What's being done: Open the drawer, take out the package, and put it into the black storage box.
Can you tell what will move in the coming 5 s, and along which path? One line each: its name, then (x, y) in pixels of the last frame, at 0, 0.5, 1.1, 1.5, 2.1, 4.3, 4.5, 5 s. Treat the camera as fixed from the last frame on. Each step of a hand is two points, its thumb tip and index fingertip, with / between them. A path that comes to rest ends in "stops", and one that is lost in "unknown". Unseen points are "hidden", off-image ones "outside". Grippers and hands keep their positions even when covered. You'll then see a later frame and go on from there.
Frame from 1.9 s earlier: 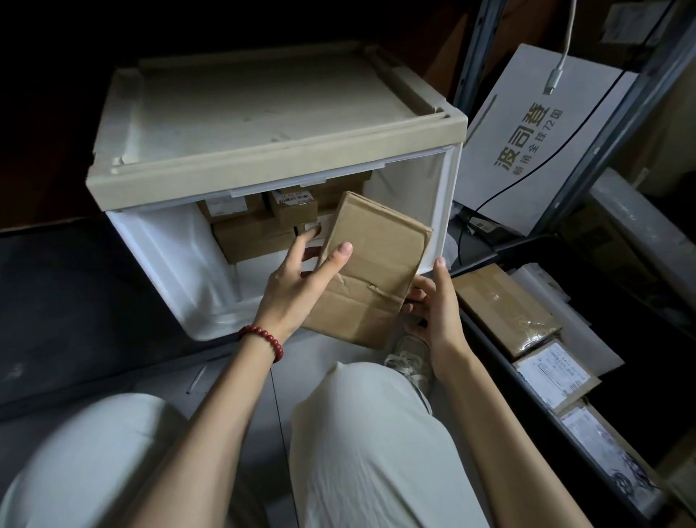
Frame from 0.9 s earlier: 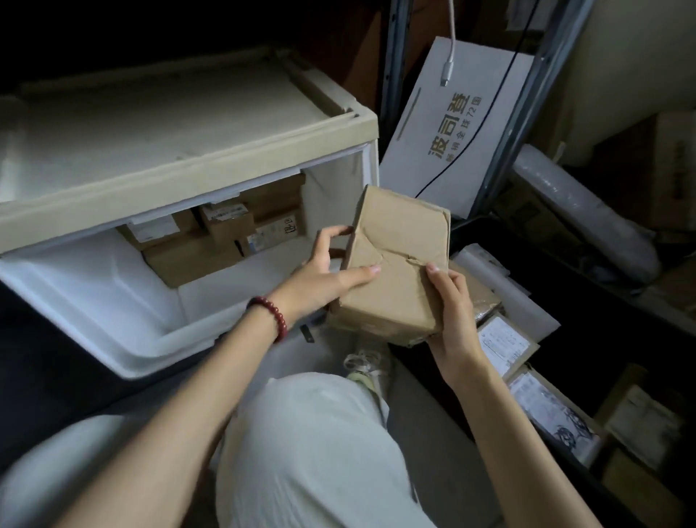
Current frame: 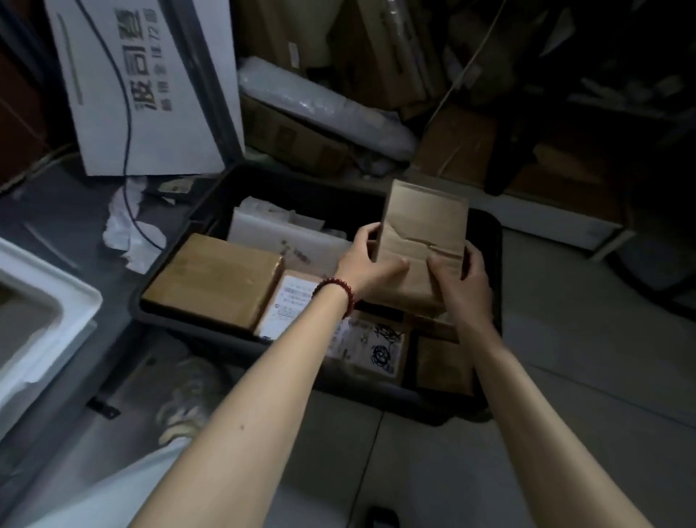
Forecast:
plain creased cardboard box: (420, 246) (455, 261) (452, 267) (448, 273) (448, 273) hidden hidden hidden
left hand: (406, 259)/(380, 223) (444, 278)/(416, 244) (430, 298)/(422, 263) (334, 244)/(320, 224) outside outside outside outside
right hand: (434, 251)/(459, 233) (457, 269)/(484, 248) (448, 292)/(461, 268) (369, 243)/(381, 216) outside/(6, 327) outside outside outside

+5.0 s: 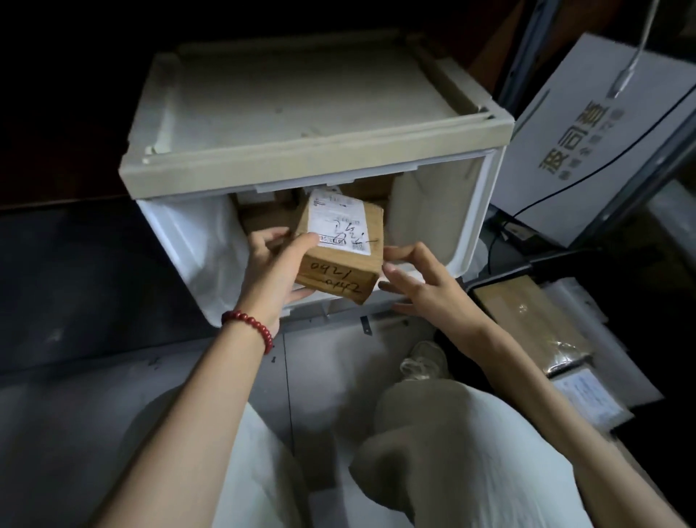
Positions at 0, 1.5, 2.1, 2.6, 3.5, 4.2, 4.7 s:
taped parcel with scribbled label: (339, 244) (340, 250) (352, 266) (355, 262) (362, 267) (350, 265) (386, 271)
left hand: (316, 234)/(292, 230) (374, 259)/(305, 235) (385, 275)/(309, 223) (383, 256)/(346, 250) (343, 234)/(317, 232) (387, 264)/(297, 233) (388, 249)/(359, 234)
right hand: (382, 264)/(382, 263) (360, 310)/(387, 252) (397, 271)/(393, 257) (390, 271)/(382, 250) (414, 272)/(392, 278) (386, 277)/(388, 262) (414, 262)/(370, 281)

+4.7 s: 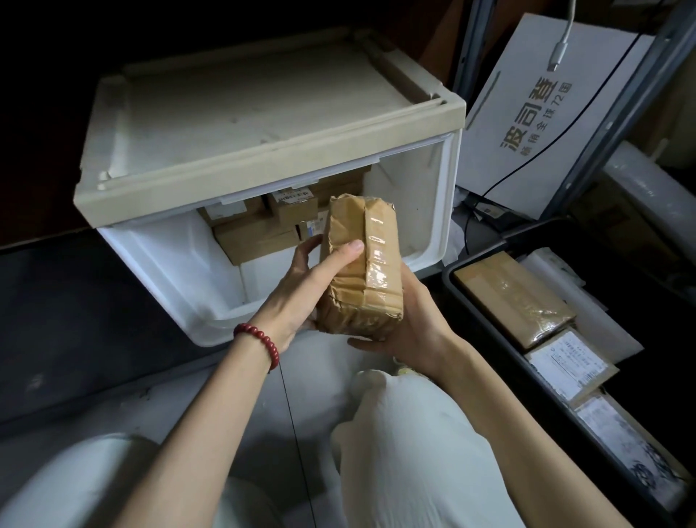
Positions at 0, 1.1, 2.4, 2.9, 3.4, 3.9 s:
taped parcel with scribbled label: (361, 265) (632, 261) outside (690, 447) (692, 459) (692, 459)
left hand: (359, 242)/(331, 232) (608, 227)/(556, 209) (682, 443)/(651, 388) (680, 458)/(643, 393) (534, 291)/(508, 260) (341, 295)/(324, 265)
right hand: (389, 253)/(349, 277) (624, 281)/(656, 271) outside outside (640, 357)/(662, 325) (435, 286)/(446, 257)

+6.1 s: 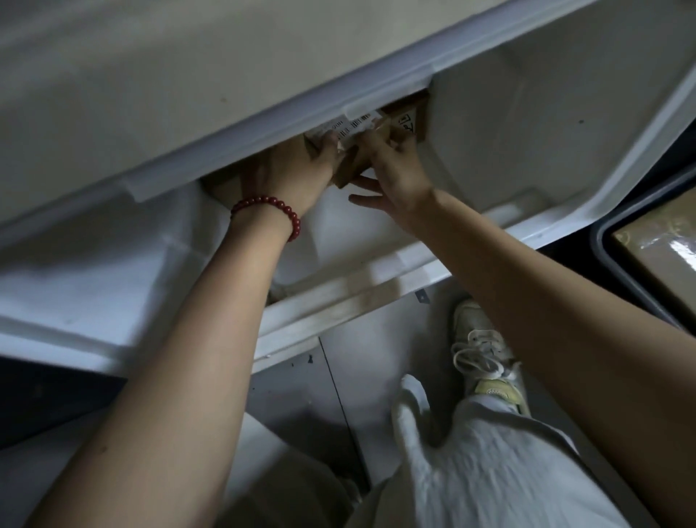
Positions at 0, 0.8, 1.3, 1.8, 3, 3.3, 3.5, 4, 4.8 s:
narrow cardboard box with label: (348, 139) (358, 158) (411, 182) (555, 326) (510, 329) (575, 337) (621, 319) outside hidden
left hand: (332, 126)/(319, 126) (345, 133)/(302, 100) (383, 192)/(307, 130) (485, 307)/(360, 185) (483, 323)/(391, 240) (499, 303)/(410, 220) (537, 308)/(465, 219) outside outside
right hand: (346, 138)/(369, 138) (393, 165)/(423, 149) (477, 176)/(490, 154) (613, 326)/(681, 264) (544, 333)/(580, 268) (612, 310)/(614, 318) (621, 319)/(646, 258) outside outside

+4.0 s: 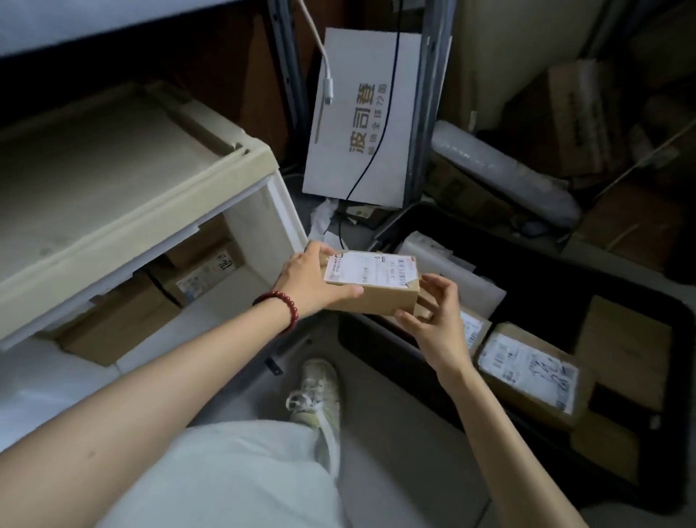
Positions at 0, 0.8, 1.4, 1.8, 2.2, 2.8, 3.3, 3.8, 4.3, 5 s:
narrow cardboard box with label: (372, 281) (584, 324) (627, 332) (686, 336) (678, 338) (687, 354) hidden hidden hidden hidden
left hand: (362, 289)/(333, 252) (538, 337)/(521, 268) (575, 345)/(565, 266) (589, 333)/(592, 290) (547, 305)/(536, 278) (410, 244)/(400, 227) (164, 348)/(150, 336) (114, 379)/(77, 348) (108, 343)/(41, 313) unknown
right hand: (396, 312)/(419, 276) (570, 343)/(614, 325) (581, 369)/(659, 333) (627, 349)/outside (622, 348)/(694, 351) (467, 286)/(480, 273) (253, 312)/(272, 285) (164, 352)/(179, 306) (126, 321)/(122, 280) (116, 304)/(108, 268)

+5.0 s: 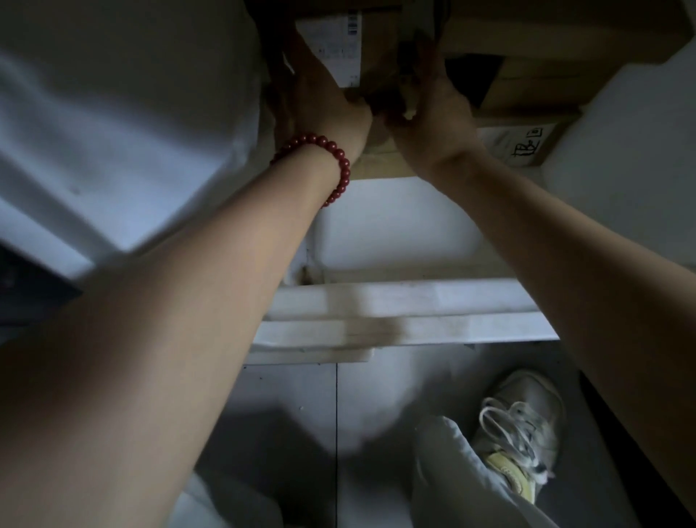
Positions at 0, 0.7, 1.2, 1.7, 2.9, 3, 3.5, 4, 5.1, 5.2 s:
small squarish cardboard box with labels: (346, 54) (362, 62) (373, 67) (384, 128) (492, 258) (491, 256) (515, 264) (521, 262) (513, 242) (500, 251)

